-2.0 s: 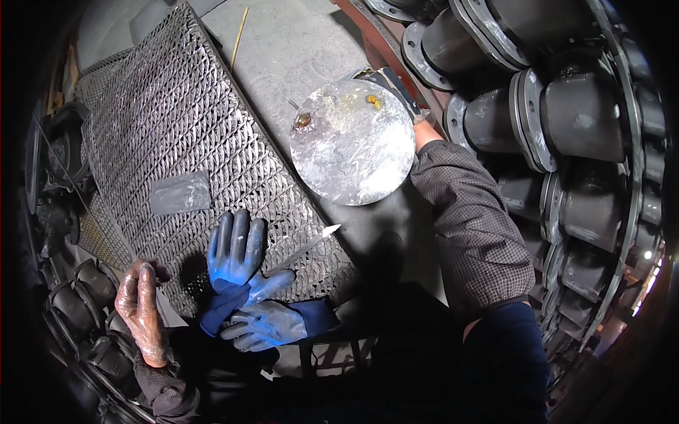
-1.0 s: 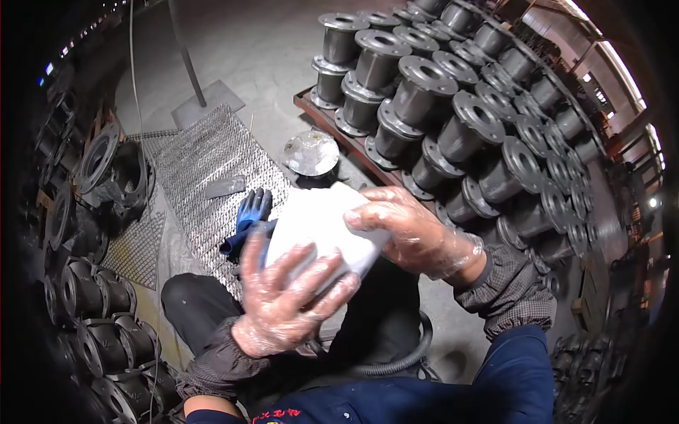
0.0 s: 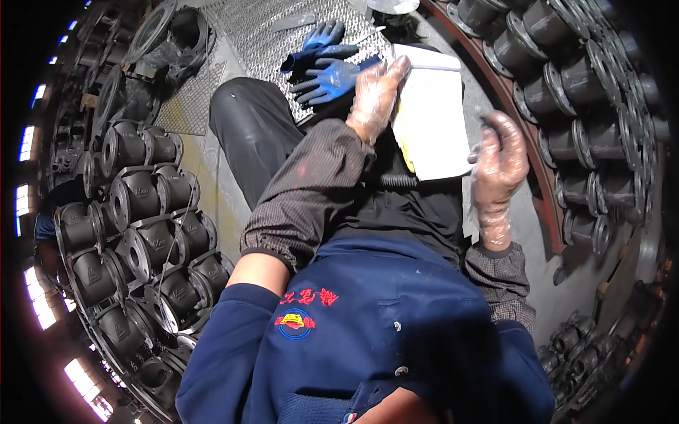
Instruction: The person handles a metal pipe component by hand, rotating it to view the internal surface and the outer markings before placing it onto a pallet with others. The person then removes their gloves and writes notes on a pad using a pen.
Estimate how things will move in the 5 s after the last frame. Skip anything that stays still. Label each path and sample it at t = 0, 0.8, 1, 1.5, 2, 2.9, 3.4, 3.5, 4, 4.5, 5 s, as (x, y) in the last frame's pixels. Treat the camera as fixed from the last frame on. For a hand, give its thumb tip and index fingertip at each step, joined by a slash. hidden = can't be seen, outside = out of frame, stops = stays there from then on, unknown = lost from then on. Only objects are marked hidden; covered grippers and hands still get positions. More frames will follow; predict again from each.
white paper notepad: (431, 114) (422, 107) (422, 107) (422, 107) (422, 107) (421, 88) stops
black pen: (474, 155) (479, 133) (457, 149) (478, 186) hidden hidden (466, 144) (464, 146) (455, 157) stops
left hand: (405, 60)/(411, 64) (437, 160)/(438, 139) (438, 191)/(440, 193) (433, 222)/(428, 208) (357, 125)/(368, 129) (416, 136)/(421, 138) (415, 141)/(422, 140) (414, 140)/(422, 137) (412, 141)/(417, 136) stops
right hand: (486, 131)/(487, 116) (488, 124)/(479, 117) (475, 154)/(479, 125) (463, 190)/(440, 190) (476, 102)/(480, 89) (464, 67)/(467, 47) (444, 131)/(445, 125) (442, 132)/(442, 128) (424, 143)/(430, 140) stops

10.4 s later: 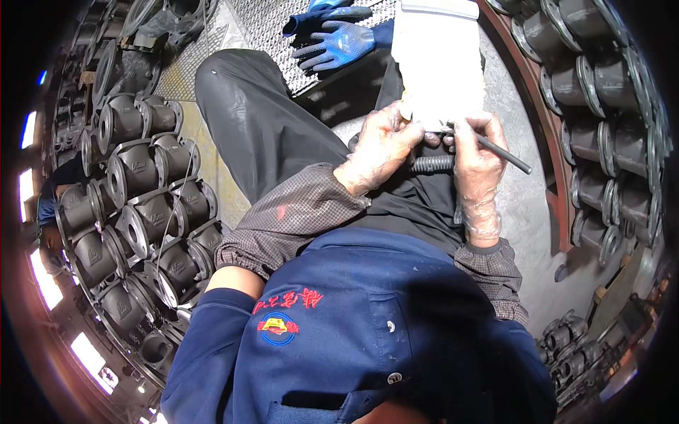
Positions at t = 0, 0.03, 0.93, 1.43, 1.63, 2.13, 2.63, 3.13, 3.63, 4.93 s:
black pen: (489, 146) (490, 145) (490, 147) (493, 148) (495, 148) (495, 149) (493, 154) (468, 152) (464, 150) (476, 150)
left hand: (431, 120)/(439, 118) (431, 120)/(440, 118) (431, 120)/(438, 117) (426, 123)/(434, 119) (426, 124)/(435, 120) (425, 125)/(433, 121) (425, 130)/(432, 118) (424, 129)/(431, 109) (421, 131)/(429, 109) (426, 130)/(432, 116)
right hand: (458, 123)/(463, 126) (458, 123)/(463, 126) (463, 123)/(466, 126) (465, 124)/(469, 125) (467, 123)/(470, 124) (470, 123)/(471, 125) (464, 126)/(465, 121) (436, 131)/(443, 131) (433, 129)/(440, 129) (443, 127)/(449, 129)

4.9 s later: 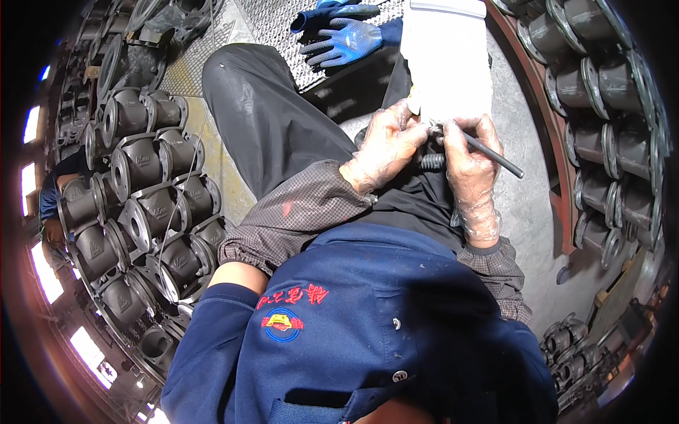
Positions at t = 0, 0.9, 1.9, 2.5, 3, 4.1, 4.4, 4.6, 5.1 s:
white paper notepad: (448, 60) (448, 53) (447, 59) (448, 59) (447, 59) (444, 54) (445, 50) (442, 51) (416, 49)
black pen: (481, 147) (479, 147) (476, 148) (480, 149) (479, 149) (497, 152) (500, 148) (498, 147) (491, 141)
left hand: (432, 127)/(437, 114) (432, 125)/(438, 103) (429, 126)/(432, 120) (429, 128)/(435, 113) (431, 125)/(434, 119) (447, 132)/(448, 116) (452, 124)/(452, 110) (448, 124)/(447, 111) (428, 116)/(433, 104)
right hand: (448, 125)/(454, 126) (453, 126)/(459, 128) (444, 126)/(450, 127) (447, 127)/(455, 127) (450, 124)/(455, 125) (472, 131)/(473, 128) (477, 126)/(476, 123) (475, 126)/(474, 123) (460, 117)/(461, 116)

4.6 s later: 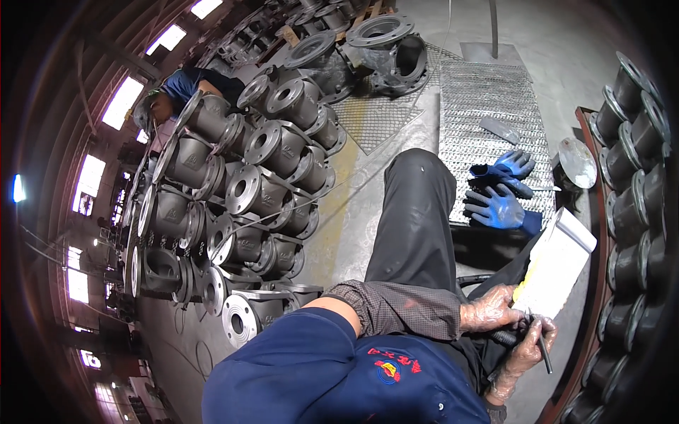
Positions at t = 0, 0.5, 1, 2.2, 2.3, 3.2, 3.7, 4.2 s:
white paper notepad: (555, 265) (542, 253) (549, 269) stops
black pen: (541, 344) (540, 339) (530, 337) (535, 339) (535, 339) (539, 342) (529, 338) (513, 335)
left hand: (524, 313)/(528, 303) (515, 300)/(523, 293) (519, 305)/(522, 301) (523, 305)/(524, 302) (523, 305)/(524, 302) (521, 304)/(522, 302) (487, 247)/(502, 283) (500, 305)/(504, 303)
right hand: (537, 323)/(538, 320) (533, 312)/(534, 312) (526, 313)/(528, 316) (530, 314)/(531, 317) (530, 314)/(531, 317) (535, 317)/(536, 320) (523, 319)/(521, 314) (492, 319)/(494, 316)

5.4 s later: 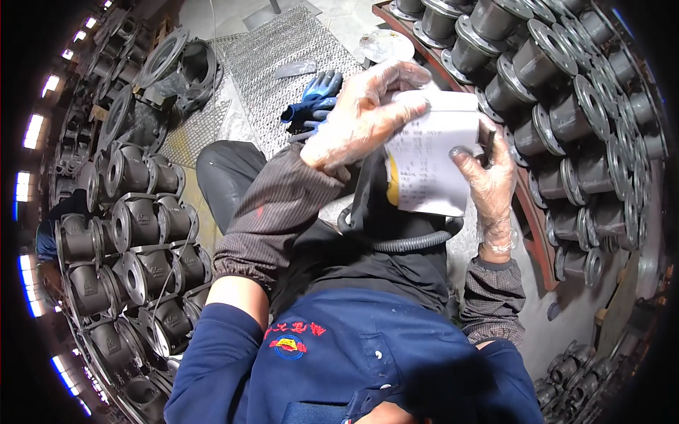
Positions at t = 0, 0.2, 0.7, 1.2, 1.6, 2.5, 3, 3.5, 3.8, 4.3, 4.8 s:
white paper notepad: (432, 152) (429, 176) (470, 159) (440, 50) (418, 26) hidden hidden hidden hidden hidden hidden
black pen: (483, 148) (482, 168) (478, 210) (463, 56) (439, 22) hidden hidden hidden hidden hidden hidden
blue and black work glove: (314, 99) (314, 99) (314, 99) (314, 99) (314, 99) (314, 99) (314, 99) (314, 99) (314, 103) (287, 91) (308, 132)
left hand: (423, 104)/(422, 77) (438, 133)/(439, 94) (452, 163)/(463, 144) (355, 5)/(355, 25) (389, 5)/(382, 24) (390, 15)/(380, 31) (392, 15)/(384, 28) (311, 34)/(311, 31) (289, 116)/(269, 104) (263, 100)/(257, 105) (301, 171)/(296, 176)
right hand: (453, 150)/(466, 124) (460, 165)/(447, 151) (496, 160)/(482, 144) (453, 52)/(451, 51) (427, 25)/(431, 15) (409, 33)/(412, 35) (403, 30)/(397, 33) (449, 81)/(449, 79) (451, 121)/(447, 117) (316, 90)/(324, 93) (297, 159)/(305, 156)

